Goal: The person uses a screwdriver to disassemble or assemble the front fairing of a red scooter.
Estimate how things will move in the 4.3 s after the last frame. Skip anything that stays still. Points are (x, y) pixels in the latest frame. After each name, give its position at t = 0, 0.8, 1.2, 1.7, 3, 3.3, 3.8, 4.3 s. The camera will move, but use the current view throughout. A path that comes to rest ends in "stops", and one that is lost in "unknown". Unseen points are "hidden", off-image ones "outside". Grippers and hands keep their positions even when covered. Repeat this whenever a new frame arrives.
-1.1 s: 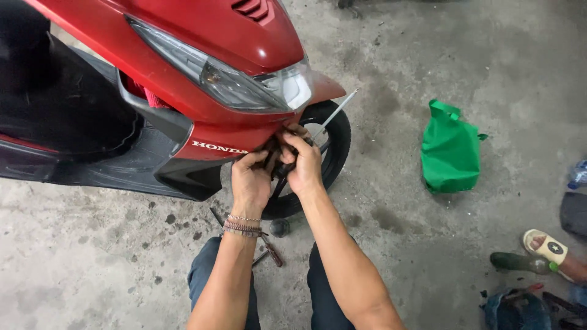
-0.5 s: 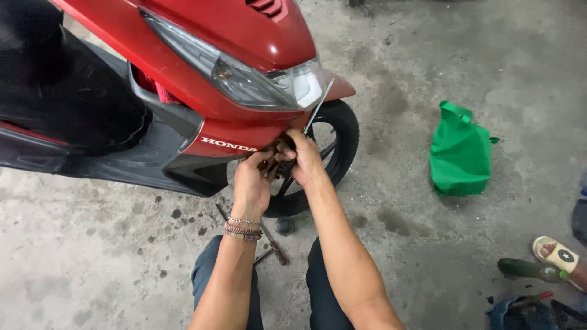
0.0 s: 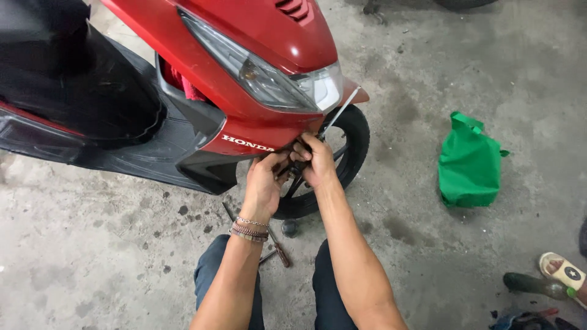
long screwdriver with black handle: (338, 114) (341, 118) (343, 118) (340, 116) (347, 122) (350, 119) (346, 120) (345, 124)

